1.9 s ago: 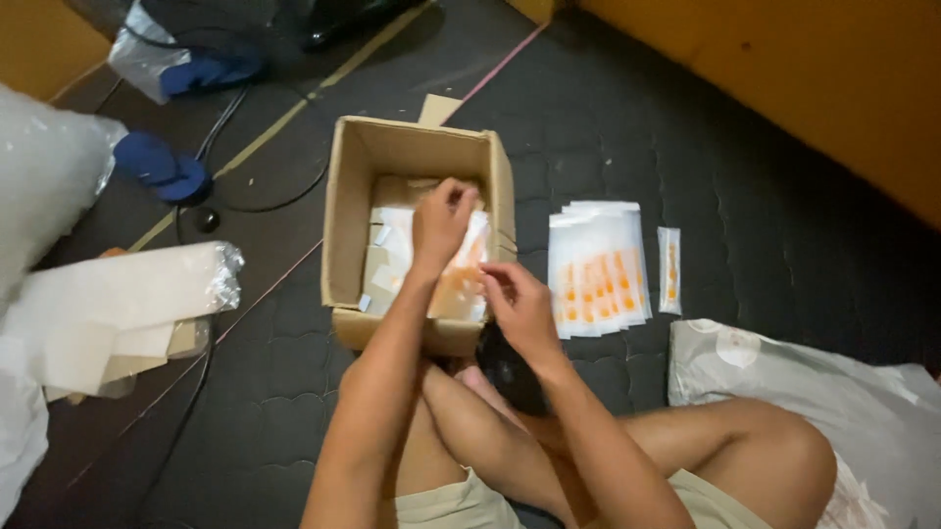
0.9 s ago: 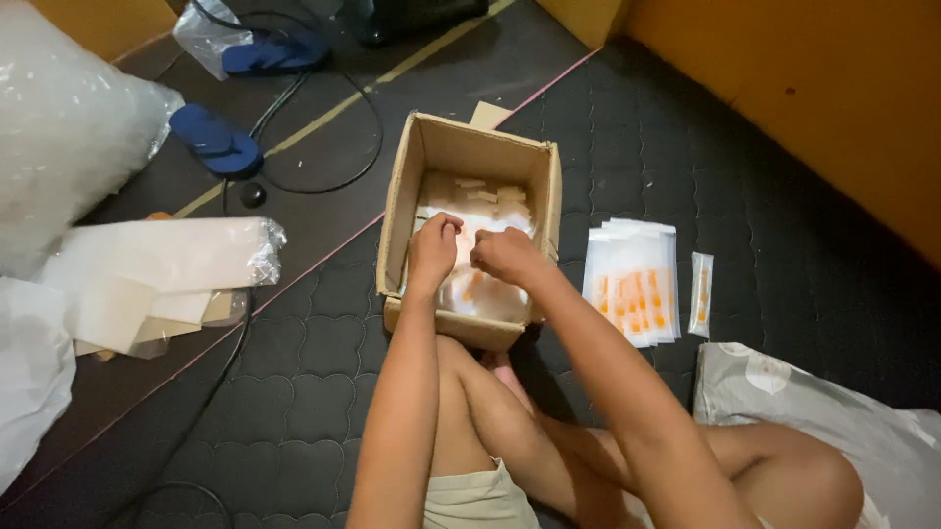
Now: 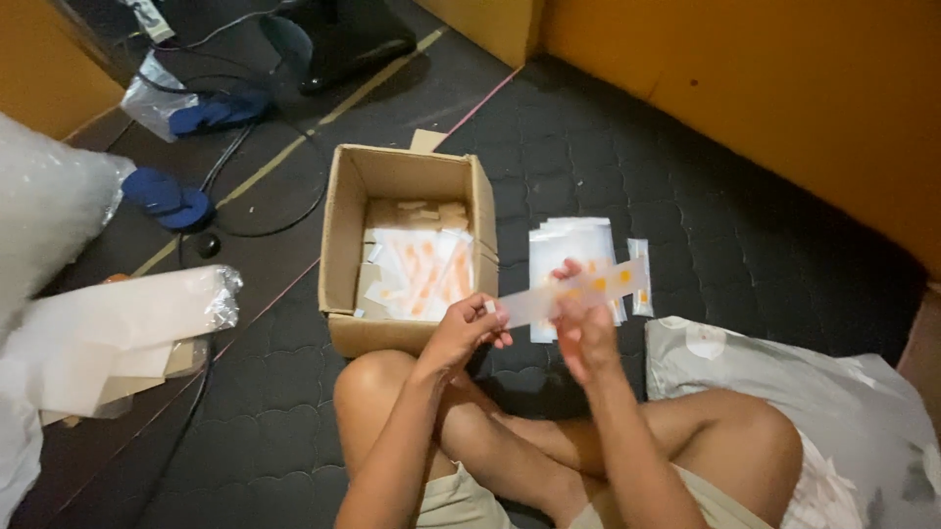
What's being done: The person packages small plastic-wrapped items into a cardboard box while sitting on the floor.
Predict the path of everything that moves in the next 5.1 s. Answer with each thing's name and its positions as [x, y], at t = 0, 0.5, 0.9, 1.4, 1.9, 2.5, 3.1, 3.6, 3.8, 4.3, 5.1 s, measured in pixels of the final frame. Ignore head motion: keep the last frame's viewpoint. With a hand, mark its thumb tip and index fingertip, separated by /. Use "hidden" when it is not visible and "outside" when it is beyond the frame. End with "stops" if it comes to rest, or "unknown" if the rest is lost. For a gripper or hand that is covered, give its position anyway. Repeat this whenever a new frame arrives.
long translucent plastic sleeve with orange print: [565, 294] [564, 354] [555, 345] [551, 344] [551, 345] [567, 355] [566, 363] [555, 356] [554, 353] [549, 358] [548, 357]
left hand: [507, 315]/[503, 313] [504, 359]/[501, 356] [494, 342]/[488, 348] [491, 340]/[489, 349] [493, 342]/[489, 349] [508, 369]/[507, 363] [561, 331]/[561, 331] [550, 280]/[549, 289] [549, 279]/[548, 286] [545, 285]/[546, 290] [543, 284]/[544, 289]
right hand: [559, 296]/[569, 267] [570, 352]/[577, 357] [624, 352]/[620, 350] [622, 350]/[617, 346] [620, 349]/[616, 345] [631, 342]/[631, 339] [562, 343]/[566, 329] [555, 393]/[552, 389] [556, 405]/[550, 404] [552, 408]/[544, 406] [551, 408]/[543, 408]

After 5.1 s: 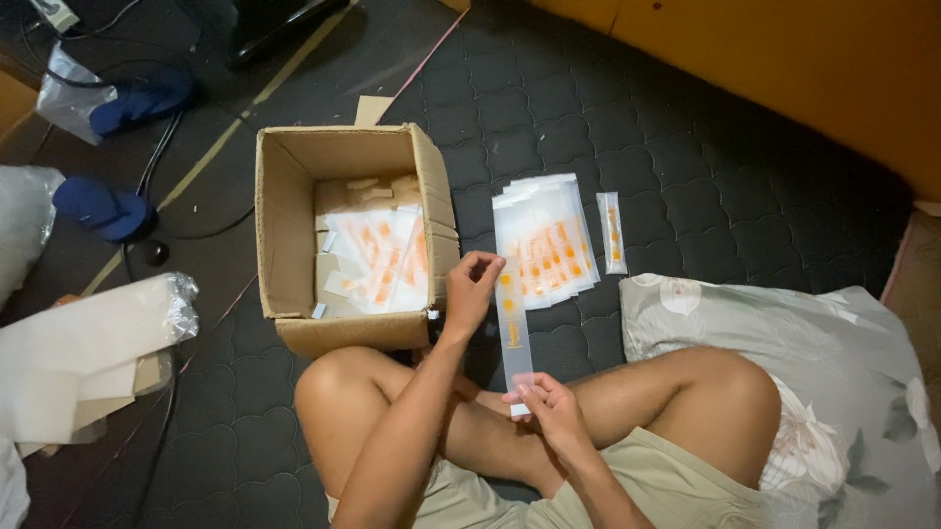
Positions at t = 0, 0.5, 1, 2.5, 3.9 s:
long translucent plastic sleeve with orange print: [513, 335] [514, 335] [544, 333] [526, 319] [543, 314]
left hand: [500, 260]/[502, 265] [501, 260]/[502, 264] [475, 279]/[478, 283] [446, 326]/[445, 328] [463, 337]/[462, 337]
right hand: [521, 386]/[515, 385] [522, 387]/[514, 385] [581, 373]/[587, 373] [579, 315]/[581, 310] [595, 303]/[603, 300]

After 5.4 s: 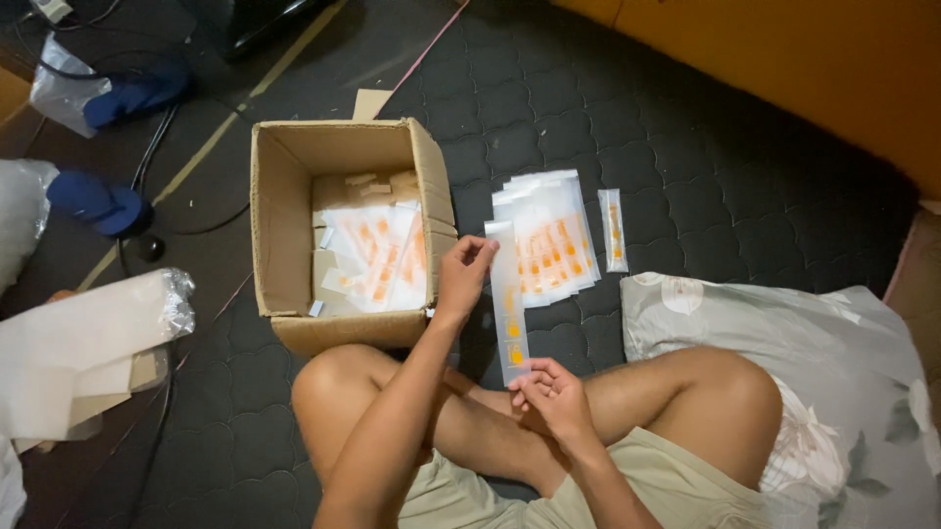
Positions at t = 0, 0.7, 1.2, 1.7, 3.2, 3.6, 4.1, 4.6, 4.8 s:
long translucent plastic sleeve with orange print: [509, 304] [507, 304] [507, 303] [512, 320] [509, 326] [508, 327] [508, 328] [538, 322] [548, 317]
left hand: [494, 242]/[495, 253] [494, 244]/[494, 256] [494, 244]/[494, 254] [502, 272]/[496, 284] [501, 257]/[492, 269] [499, 258]/[491, 270] [501, 259]/[490, 271] [490, 267]/[485, 278] [483, 299]/[486, 298]
right hand: [519, 382]/[520, 370] [517, 380]/[515, 369] [517, 379]/[514, 367] [523, 383]/[524, 377] [524, 386]/[516, 381] [522, 389]/[514, 383] [523, 389]/[516, 385] [566, 363]/[587, 359] [616, 334]/[604, 330]

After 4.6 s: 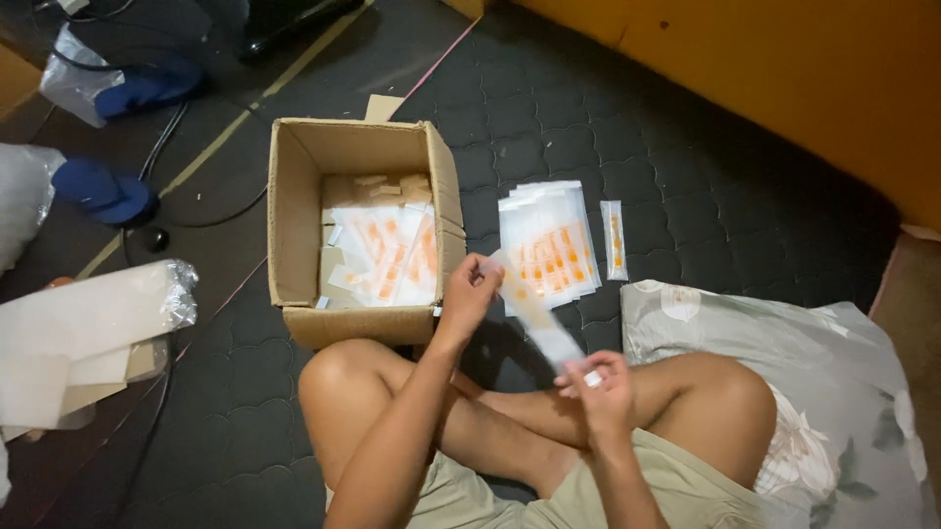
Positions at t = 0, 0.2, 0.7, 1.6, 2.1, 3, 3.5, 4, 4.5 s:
long translucent plastic sleeve with orange print: [543, 323] [553, 319] [530, 306] [530, 306] [530, 306] [546, 308] [560, 321] [529, 321] [511, 302]
left hand: [499, 268]/[494, 278] [491, 298]/[493, 298] [463, 316]/[468, 321] [454, 312]/[467, 332] [455, 313]/[470, 332] [481, 334]/[485, 340] [515, 343]/[521, 316] [519, 284]/[521, 288] [499, 244]/[500, 248]
right hand: [569, 365]/[589, 362] [617, 338]/[605, 335] [511, 308]/[515, 312] [583, 302]/[585, 301] [583, 302]/[586, 302] [597, 295]/[601, 297] [563, 301]/[565, 296] [535, 324]/[537, 312] [520, 360]/[523, 342]

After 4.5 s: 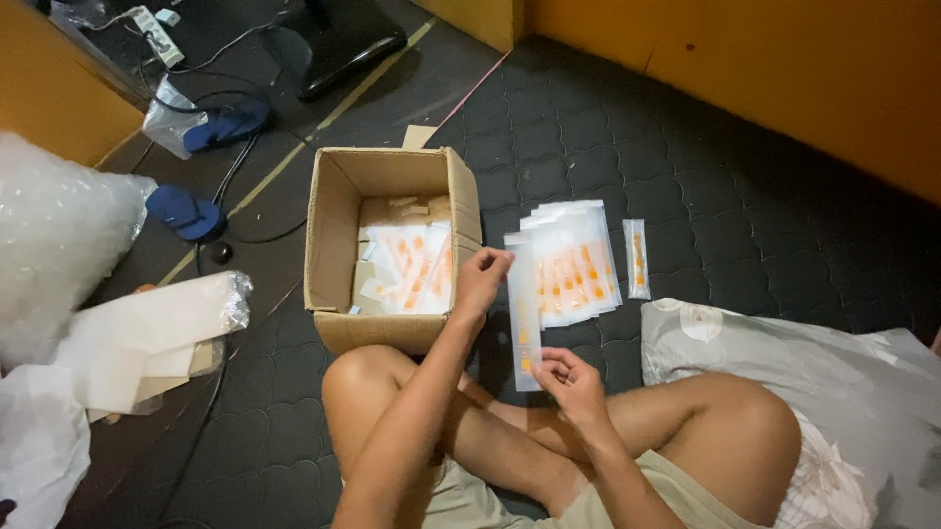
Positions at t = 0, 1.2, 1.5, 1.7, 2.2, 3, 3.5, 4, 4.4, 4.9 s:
long translucent plastic sleeve with orange print: [523, 312] [522, 322] [522, 321] [522, 321] [545, 317] [533, 326] [520, 314] stops
left hand: [511, 255]/[513, 259] [507, 263]/[508, 272] [507, 262]/[509, 272] [507, 262]/[509, 272] [493, 282]/[491, 292] [475, 330]/[472, 335] [462, 319]/[456, 324] stops
right hand: [533, 370]/[537, 352] [533, 379]/[541, 354] [533, 377]/[540, 355] [532, 378]/[540, 356] [597, 348]/[598, 347] [549, 327]/[551, 322] [595, 313]/[598, 312] stops

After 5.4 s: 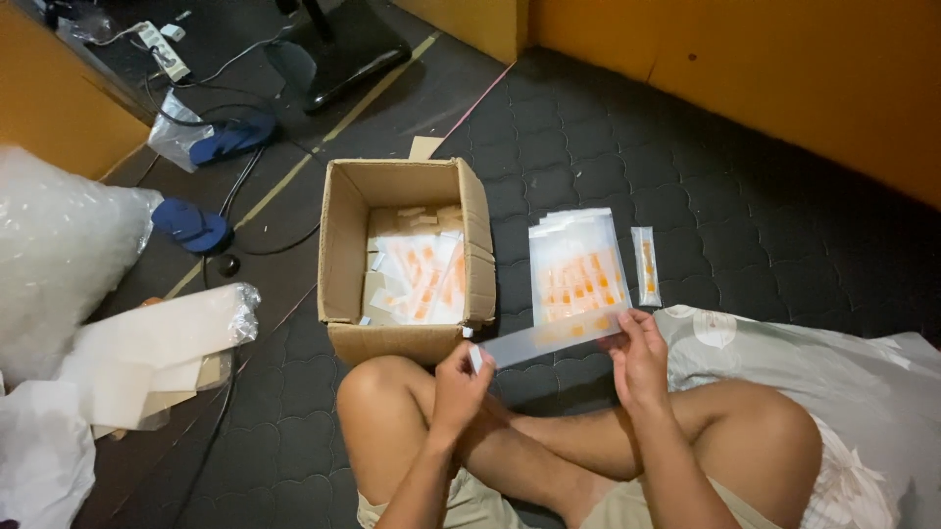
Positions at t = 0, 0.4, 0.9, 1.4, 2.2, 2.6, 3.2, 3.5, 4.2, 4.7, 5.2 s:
long translucent plastic sleeve with orange print: [550, 338] [578, 368] [552, 360] [539, 335] [541, 335] [540, 333] [540, 335] [542, 340] [552, 325] [548, 310] [538, 307]
left hand: [490, 359]/[487, 363] [541, 393]/[545, 367] [540, 295]/[539, 303] [523, 256]/[519, 269] [526, 259]/[525, 269] [526, 260]/[525, 270] [524, 261]/[523, 271] [533, 281]/[529, 290] [561, 303]/[555, 285] [554, 250]/[551, 251] [542, 247]/[543, 254]
right hand: [624, 312]/[624, 311] [587, 307]/[587, 300] [558, 337]/[562, 321] [548, 386]/[547, 375] [550, 385]/[547, 378] [549, 384]/[543, 384] [549, 386]/[542, 386] [548, 396]/[544, 394] [570, 308]/[556, 304] [562, 338]/[549, 334] [539, 379]/[535, 368]

